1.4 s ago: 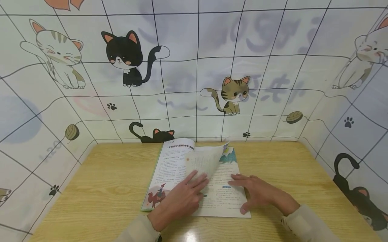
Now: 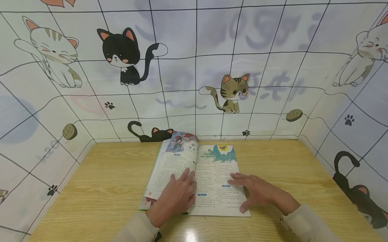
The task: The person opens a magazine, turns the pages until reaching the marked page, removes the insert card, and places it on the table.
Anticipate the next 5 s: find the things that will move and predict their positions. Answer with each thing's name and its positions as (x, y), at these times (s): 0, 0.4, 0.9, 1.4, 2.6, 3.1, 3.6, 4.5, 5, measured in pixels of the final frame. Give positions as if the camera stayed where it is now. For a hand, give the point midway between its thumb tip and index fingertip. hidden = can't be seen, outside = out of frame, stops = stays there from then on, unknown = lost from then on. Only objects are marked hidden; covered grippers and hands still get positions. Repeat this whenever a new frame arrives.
left hand: (197, 189) (194, 188) (193, 187) (196, 190) (207, 189) (213, 194) (206, 193) (196, 190) (195, 188)
right hand: (236, 195) (236, 195) (236, 195) (234, 193) (229, 174) (235, 167) (234, 183) unknown

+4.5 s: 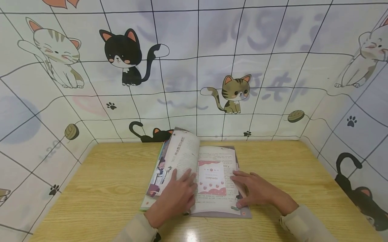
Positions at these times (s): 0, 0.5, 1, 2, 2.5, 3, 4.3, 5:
pink and white insert card: (212, 178) (212, 178) (212, 178) (213, 179) (213, 179) (212, 179) (219, 171) (252, 181)

